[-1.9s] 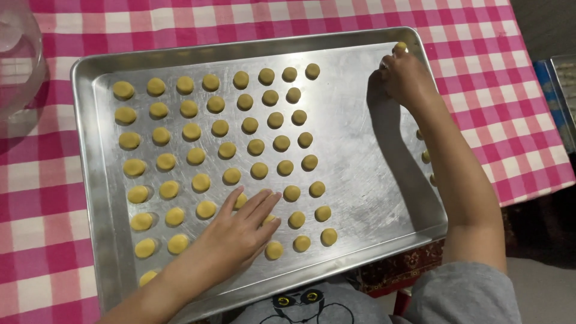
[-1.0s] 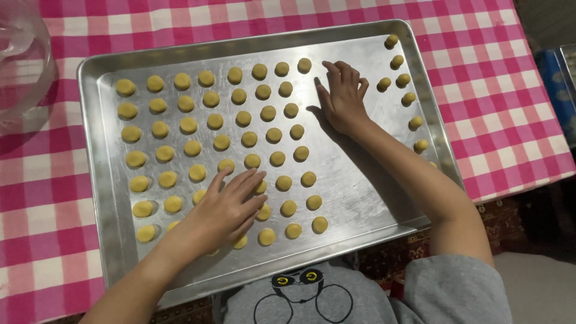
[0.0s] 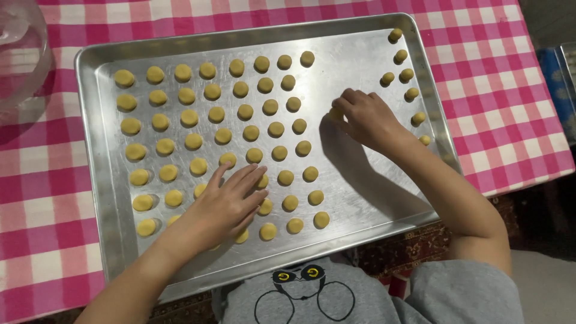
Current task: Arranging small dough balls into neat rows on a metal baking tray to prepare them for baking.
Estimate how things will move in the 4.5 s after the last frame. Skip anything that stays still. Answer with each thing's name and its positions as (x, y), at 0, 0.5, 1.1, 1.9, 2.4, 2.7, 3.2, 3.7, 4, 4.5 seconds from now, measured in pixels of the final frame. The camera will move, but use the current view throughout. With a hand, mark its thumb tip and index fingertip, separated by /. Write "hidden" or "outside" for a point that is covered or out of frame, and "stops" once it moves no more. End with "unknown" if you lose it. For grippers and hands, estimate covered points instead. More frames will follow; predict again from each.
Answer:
small yellow dough ball: (336, 114) (312, 80) stops
small yellow dough ball: (387, 78) (387, 78) (370, 99) (354, 118) (344, 131) (341, 131) (325, 111) (317, 103) stops
right hand: (341, 121)/(336, 107) (315, 84)/(315, 76) (368, 104)/(365, 87) (318, 98)/(322, 70) (345, 96)/(335, 93) (343, 137)/(340, 124) (325, 117)/(324, 106) (318, 107)/(315, 99) (350, 112)/(347, 75) (434, 170)/(432, 158)

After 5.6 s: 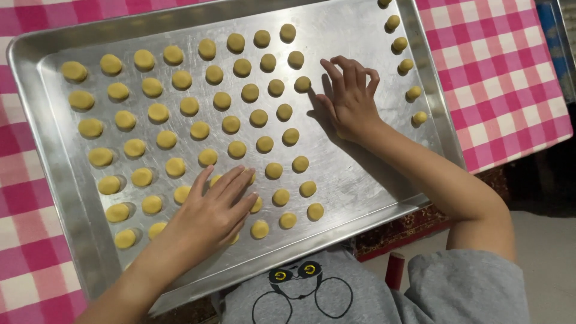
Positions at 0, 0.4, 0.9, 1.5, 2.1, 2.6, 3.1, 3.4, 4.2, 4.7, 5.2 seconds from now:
small yellow dough ball: (368, 134) (344, 132) (341, 133) (309, 105) stops
small yellow dough ball: (419, 118) (419, 118) (419, 118) (419, 118) (417, 117) (342, 130) hidden hidden (340, 128) (338, 135) (315, 129)
right hand: (320, 95)/(324, 63) (327, 88)/(324, 64) (349, 131)/(342, 129) (314, 104)/(310, 98) (422, 121)/(421, 114) (339, 138)/(343, 95) (317, 100)/(317, 69) (319, 96)/(322, 61) (344, 136)/(336, 121) (353, 144)/(338, 135) (320, 134)/(313, 124)

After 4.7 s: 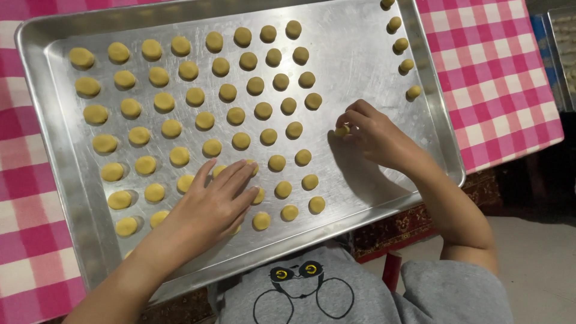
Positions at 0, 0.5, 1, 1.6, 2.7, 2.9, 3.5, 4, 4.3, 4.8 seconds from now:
small yellow dough ball: (342, 131) (319, 124) stops
small yellow dough ball: (413, 92) (413, 92) (414, 91) (359, 123) (356, 122) (355, 123) (330, 152) stops
small yellow dough ball: (406, 66) (406, 66) (406, 66) (406, 66) (406, 66) (406, 66) (406, 66) (406, 66) (409, 66) (359, 123)
right hand: (355, 140)/(341, 130) (324, 129)/(318, 119) (414, 97)/(416, 73) (355, 132)/(355, 104) (361, 122)/(350, 113) (366, 124)/(357, 124) (337, 156)/(328, 149) (418, 65)/(423, 43) (407, 64)/(411, 57) (360, 132)/(356, 120)

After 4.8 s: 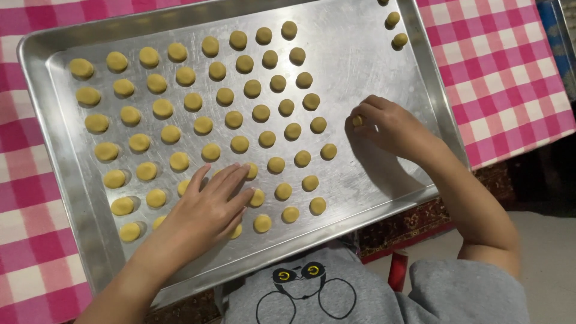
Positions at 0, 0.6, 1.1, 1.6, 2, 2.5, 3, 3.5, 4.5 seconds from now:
small yellow dough ball: (357, 121) (358, 120) (358, 119) (358, 119) (357, 120) (341, 176) (337, 175) stops
right hand: (358, 130)/(354, 117) (329, 93)/(333, 59) (362, 61)/(362, 31) (357, 64)/(347, 52) (364, 118)/(355, 117) (347, 185)/(338, 178) (374, 120)/(368, 111) (397, 47)/(400, 45) (321, 94)/(323, 64)

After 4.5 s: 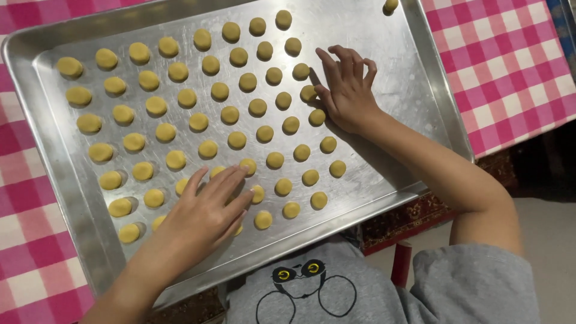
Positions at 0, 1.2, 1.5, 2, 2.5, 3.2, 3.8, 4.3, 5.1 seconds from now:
small yellow dough ball: (390, 5) hidden hidden (390, 5) (351, 107) hidden hidden (348, 108) (313, 9)
left hand: (239, 212)/(248, 196) (239, 205)/(249, 190) (238, 204)/(248, 189) (240, 201)/(246, 185) (242, 201)/(247, 185) (241, 209)/(248, 191) stops
right hand: (318, 85)/(319, 53) (351, 197)/(347, 192) (352, 198)/(337, 180) (393, 11)/outside (351, 111)/(346, 106) (319, 74)/(321, 40) (320, 68)/(321, 36) (348, 109)/(341, 105) (316, 12)/(318, 2)

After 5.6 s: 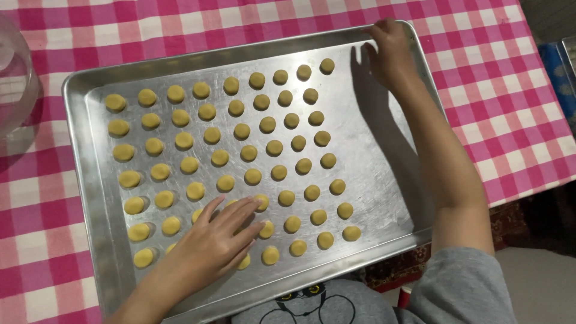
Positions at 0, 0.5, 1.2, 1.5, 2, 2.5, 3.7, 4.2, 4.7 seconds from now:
small yellow dough ball: (393, 54) (393, 59) (364, 140) (364, 140) (364, 140) (362, 142) (334, 92) stops
left hand: (252, 241)/(260, 227) (251, 239)/(259, 224) (251, 243)/(259, 230) (249, 244)/(260, 230) (249, 243)/(259, 226) (247, 242)/(256, 229) (218, 218)/(225, 198) (70, 259)/(44, 249) (98, 247)/(101, 253)
right hand: (368, 44)/(363, 30) (394, 64)/(395, 61) (360, 95)/(366, 83) (341, 101)/(345, 86) (348, 99)/(346, 88) (360, 141)/(360, 142) (351, 141)/(345, 118) (385, 261)/(369, 244) (379, 253)/(371, 258)

